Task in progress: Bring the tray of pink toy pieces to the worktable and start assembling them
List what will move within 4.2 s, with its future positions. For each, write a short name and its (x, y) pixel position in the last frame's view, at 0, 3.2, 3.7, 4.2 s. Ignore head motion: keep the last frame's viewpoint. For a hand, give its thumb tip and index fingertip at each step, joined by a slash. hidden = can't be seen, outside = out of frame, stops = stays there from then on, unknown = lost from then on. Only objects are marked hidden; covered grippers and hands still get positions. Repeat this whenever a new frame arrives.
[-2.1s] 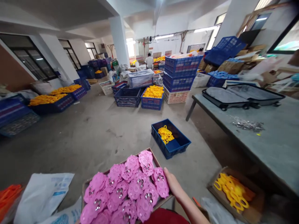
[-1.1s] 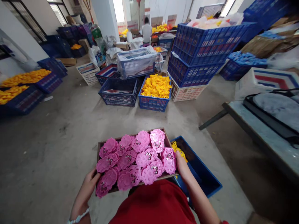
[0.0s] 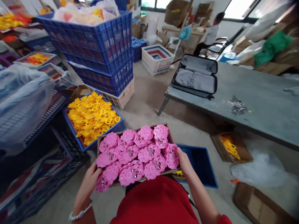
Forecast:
cardboard tray of pink toy pieces: (137, 156) (114, 25) (96, 24) (81, 25)
left hand: (102, 166)/(105, 157) (107, 25)/(105, 27) (89, 23)/(89, 26) (75, 25)/(76, 28)
right hand: (175, 146)/(167, 148) (118, 23)/(120, 27) (101, 22)/(103, 25) (85, 22)/(87, 26)

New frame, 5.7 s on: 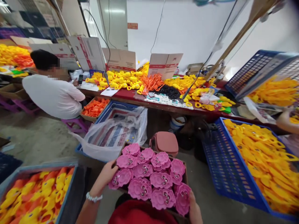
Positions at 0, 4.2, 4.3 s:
cardboard tray of pink toy pieces: (149, 179) (168, 98) (168, 98)
left hand: (119, 167)/(123, 160) (158, 93)/(157, 93) (158, 93)/(158, 93)
right hand: (188, 192)/(181, 193) (181, 96)/(179, 102) (181, 97)/(179, 102)

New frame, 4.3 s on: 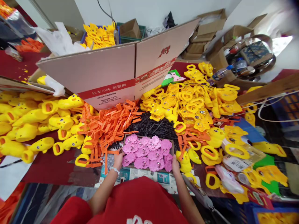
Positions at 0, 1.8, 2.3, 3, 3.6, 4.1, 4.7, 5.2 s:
cardboard tray of pink toy pieces: (147, 154) (44, 219) (58, 191) (61, 178) stops
small red tray of silver screws: (109, 161) (109, 161) (109, 161) (109, 161) (109, 161) (109, 161) (122, 164) (125, 189)
left hand: (125, 154)/(124, 148) outside/(19, 222) (38, 192)/(44, 183) (42, 177)/(45, 170) unknown

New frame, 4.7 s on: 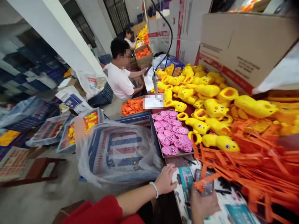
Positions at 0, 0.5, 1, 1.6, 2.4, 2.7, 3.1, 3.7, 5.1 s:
small red tray of silver screws: (205, 183) (192, 202) (159, 185) (163, 187) (165, 184) stops
left hand: (179, 185)/(179, 171) (183, 179)/(196, 191) (155, 171)/(164, 178) (159, 172)/(169, 181) (162, 169)/(168, 175) (161, 170)/(168, 175) (160, 169)/(166, 174) (162, 170)/(168, 175) (162, 168)/(167, 173)
right hand: (195, 181)/(210, 185) (183, 205)/(202, 211) (177, 157)/(176, 152) (197, 161)/(202, 154) (189, 163)/(186, 156) (186, 157)/(184, 150) (185, 156)/(183, 152) (189, 167)/(186, 168) (196, 186)/(197, 178)

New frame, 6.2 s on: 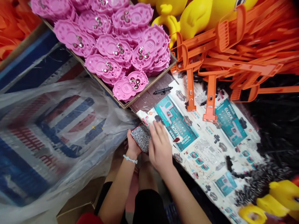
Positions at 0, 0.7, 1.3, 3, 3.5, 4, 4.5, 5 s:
small red tray of silver screws: (142, 138) (142, 138) (142, 139) hidden hidden outside outside outside
right hand: (149, 138)/(148, 121) (149, 147)/(149, 132) (142, 163)/(142, 148) unknown

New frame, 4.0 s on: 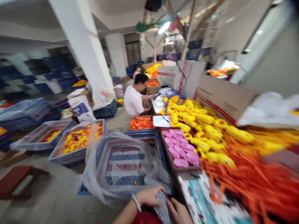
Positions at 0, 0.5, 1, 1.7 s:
small red tray of silver screws: (162, 207) (189, 217) outside outside
left hand: (161, 207)/(166, 194) (188, 196)/(192, 200) outside outside
right hand: (168, 198)/(168, 206) (202, 208)/(195, 217) outside outside

